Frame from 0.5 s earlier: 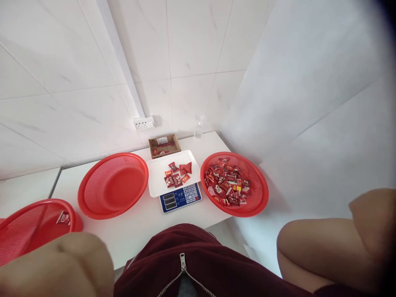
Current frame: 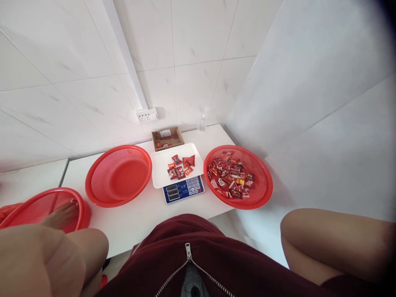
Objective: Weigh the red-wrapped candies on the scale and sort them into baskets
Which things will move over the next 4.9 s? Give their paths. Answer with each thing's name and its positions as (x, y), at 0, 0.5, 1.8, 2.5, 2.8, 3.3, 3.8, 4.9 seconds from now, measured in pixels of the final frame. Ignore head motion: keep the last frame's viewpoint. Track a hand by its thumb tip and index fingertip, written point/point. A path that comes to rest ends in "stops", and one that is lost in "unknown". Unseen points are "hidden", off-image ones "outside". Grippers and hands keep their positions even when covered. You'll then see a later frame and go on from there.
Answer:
bunch of red-wrapped candies: (181, 167) (181, 167) (181, 158) (159, 160) (125, 178) stops
bunch of red and yellow wrapped candies: hidden hidden hidden hidden hidden hidden (231, 173) (180, 166)

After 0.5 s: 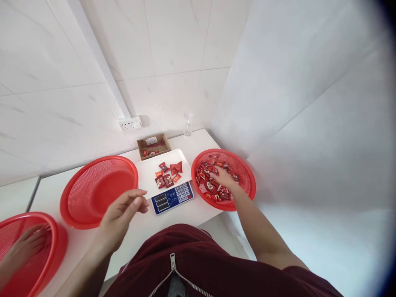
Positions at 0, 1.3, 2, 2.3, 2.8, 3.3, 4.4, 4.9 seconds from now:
bunch of red-wrapped candies: (168, 174) (168, 167) (144, 171) (105, 195) stops
bunch of red and yellow wrapped candies: hidden hidden hidden hidden hidden (217, 178) (167, 175) (169, 174)
left hand: (142, 198)/(146, 195) (130, 181)/(129, 177) (130, 207)/(130, 200) (129, 204)/(128, 198) (134, 196)/(129, 188) (154, 198)/(152, 189) (160, 208)/(160, 201) (161, 209)/(161, 203)
right hand: (213, 172)/(215, 165) (162, 180)/(161, 168) (141, 160)/(141, 161) (157, 159)/(160, 152) (210, 193)/(214, 182) (214, 176)/(214, 173) (175, 173)/(176, 172) (178, 166)/(178, 163)

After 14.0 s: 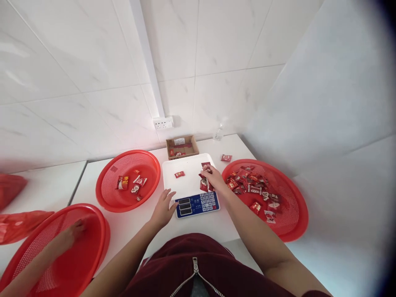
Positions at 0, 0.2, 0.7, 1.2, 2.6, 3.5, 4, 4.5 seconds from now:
red plastic basket: (128, 180) (128, 180) (128, 180) (128, 180) (128, 180) (128, 180) (100, 211) (48, 266)
bunch of red candy packets: (206, 177) (191, 174) (189, 173) (190, 173) (185, 178) stops
single red candy packet: (226, 158) (226, 158) (226, 158) (232, 149) hidden hidden hidden hidden
left hand: (175, 202)/(176, 193) (174, 201)/(174, 192) (177, 196)/(177, 187) (189, 171)/(185, 160) (166, 205)/(163, 196) unknown
right hand: (201, 170)/(202, 168) (193, 167)/(193, 164) (214, 158)/(211, 155) (229, 160)/(233, 155) (219, 184)/(215, 177) (239, 207)/(235, 201) (235, 202)/(231, 198) (233, 202)/(229, 198)

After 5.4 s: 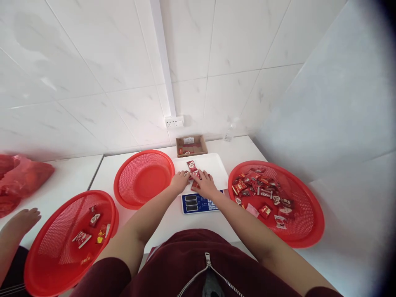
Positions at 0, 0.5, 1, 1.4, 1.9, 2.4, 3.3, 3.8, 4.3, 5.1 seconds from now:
bunch of red candy packets: (192, 176) (192, 172) (156, 172) (150, 184) stops
small handful of red candy packets: hidden hidden hidden hidden hidden hidden (251, 192) (262, 205) (265, 188) (195, 173)
left hand: (189, 181)/(191, 173) (175, 177)/(178, 172) (164, 189)/(159, 185) (179, 187)/(180, 179) (179, 186)/(184, 187) (158, 190)/(157, 186) (177, 196)/(176, 188) (183, 198)/(183, 190) (194, 206)/(197, 198) (187, 196)/(188, 186)
right hand: (192, 187)/(191, 174) (204, 177)/(199, 173) (163, 169)/(165, 155) (188, 176)/(186, 169) (185, 171)/(184, 164) (240, 183)/(241, 175) (245, 197)/(246, 188) (263, 209)/(261, 200) (251, 182)/(251, 177) (226, 172)/(226, 167)

